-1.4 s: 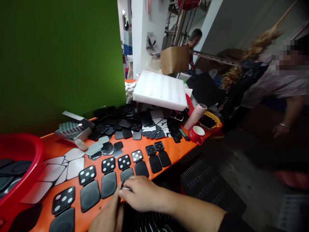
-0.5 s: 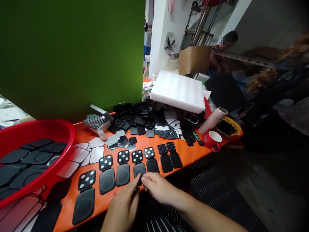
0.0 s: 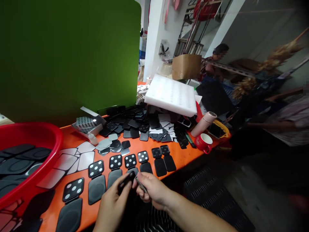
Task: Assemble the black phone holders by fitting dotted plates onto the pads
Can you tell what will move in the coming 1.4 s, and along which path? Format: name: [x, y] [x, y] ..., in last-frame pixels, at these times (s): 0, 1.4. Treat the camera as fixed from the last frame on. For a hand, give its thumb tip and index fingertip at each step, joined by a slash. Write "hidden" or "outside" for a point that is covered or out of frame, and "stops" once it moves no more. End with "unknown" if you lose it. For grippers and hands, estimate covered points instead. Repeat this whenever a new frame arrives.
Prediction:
black phone holder with dotted plate: [127, 183] [141, 178]
thin metal tool: [141, 186] [161, 180]
left hand: [130, 185]/[131, 176] [141, 172]/[141, 164]
right hand: [139, 174]/[135, 187] [156, 182]/[157, 186]

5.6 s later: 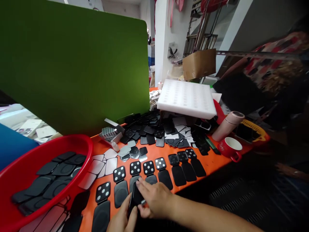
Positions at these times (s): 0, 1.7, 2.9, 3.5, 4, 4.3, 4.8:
plain black phone holder: [136, 198] [143, 198] [145, 200] [139, 218] [134, 214] [139, 209] [137, 212]
thin metal tool: [143, 202] [174, 200] hidden hidden hidden [158, 183] [158, 186]
left hand: [135, 207]/[135, 194] [137, 211]/[139, 201] [138, 210]/[142, 204] [140, 211]/[147, 205] [135, 209]/[137, 203] [141, 211]/[141, 203] [140, 212]/[140, 200]
right hand: [141, 211]/[136, 183] [152, 170]/[152, 177] [157, 168]/[157, 179] [153, 186]/[155, 200] [157, 172]/[158, 182] [148, 188]/[151, 190] [148, 187]/[152, 193]

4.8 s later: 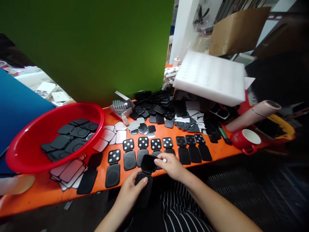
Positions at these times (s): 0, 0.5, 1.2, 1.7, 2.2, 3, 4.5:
plain black phone holder: [145, 177] [94, 178] [86, 174] stops
black phone holder with dotted plate: [143, 151] [143, 151] [143, 151] [143, 152] [144, 165] [143, 156] [143, 154]
black phone holder with dotted plate: [156, 150] [156, 150] [156, 150] [156, 150] [156, 150] [156, 150] [157, 165]
thin metal tool: [164, 160] [162, 161] [178, 174] stops
left hand: [147, 177]/[147, 168] [98, 176]/[95, 170] [127, 170]/[128, 161] [144, 164]/[140, 151] [147, 165]/[146, 162] [144, 159]/[141, 153] [155, 170]/[156, 168]
right hand: [156, 160]/[159, 165] [153, 162]/[155, 165] [153, 149]/[152, 150] [143, 140]/[145, 137] [150, 153]/[149, 153] [157, 142]/[158, 139] [160, 146]/[160, 149]

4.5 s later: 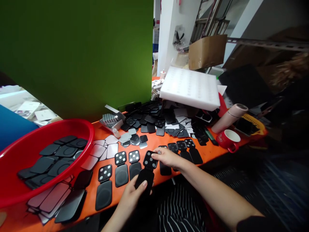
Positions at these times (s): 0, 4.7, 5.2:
black phone holder with dotted plate: [147, 174] [145, 185] [124, 196]
left hand: [148, 181]/[149, 178] [143, 194]/[147, 187] unknown
right hand: [152, 155]/[152, 159] [146, 174]/[149, 175] [143, 188]/[140, 192]

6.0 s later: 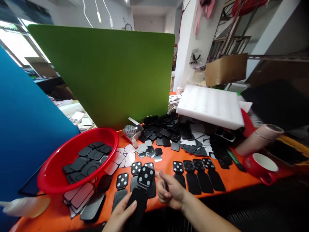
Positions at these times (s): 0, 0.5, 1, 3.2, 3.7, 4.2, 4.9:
black phone holder with dotted plate: [141, 193] [152, 191] [163, 182] [165, 192] stops
small white glue bottle: [135, 143] [135, 143] [135, 143] [135, 143] [135, 143] [147, 147] [168, 166]
thin metal tool: [165, 185] hidden hidden [199, 209] stops
left hand: [136, 199]/[140, 191] [155, 198]/[155, 189] [163, 194]/[162, 189] unknown
right hand: [161, 170]/[151, 177] [167, 179]/[163, 184] [165, 168]/[167, 174] [203, 154]/[201, 155] [144, 139]/[134, 144] [148, 143]/[147, 143] [164, 163]/[164, 167]

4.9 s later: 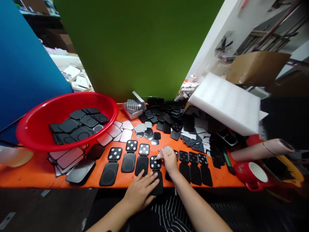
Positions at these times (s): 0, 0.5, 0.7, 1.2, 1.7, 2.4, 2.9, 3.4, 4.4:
small white glue bottle: [165, 153] [165, 152] [165, 152] [165, 153] [168, 153] [166, 158] [169, 140] [169, 137] [169, 137]
glossy black square plate: [155, 142] [155, 142] [155, 142] [155, 142] [155, 142] [155, 142] [155, 142] [155, 142] [156, 161]
right hand: [163, 149]/[161, 152] [163, 149]/[160, 152] [163, 150]/[160, 152] [161, 151]/[160, 155] [167, 150]/[165, 151] [163, 156]/[164, 156] [170, 138]/[169, 140] [163, 143]/[161, 142] [160, 159]/[162, 162]

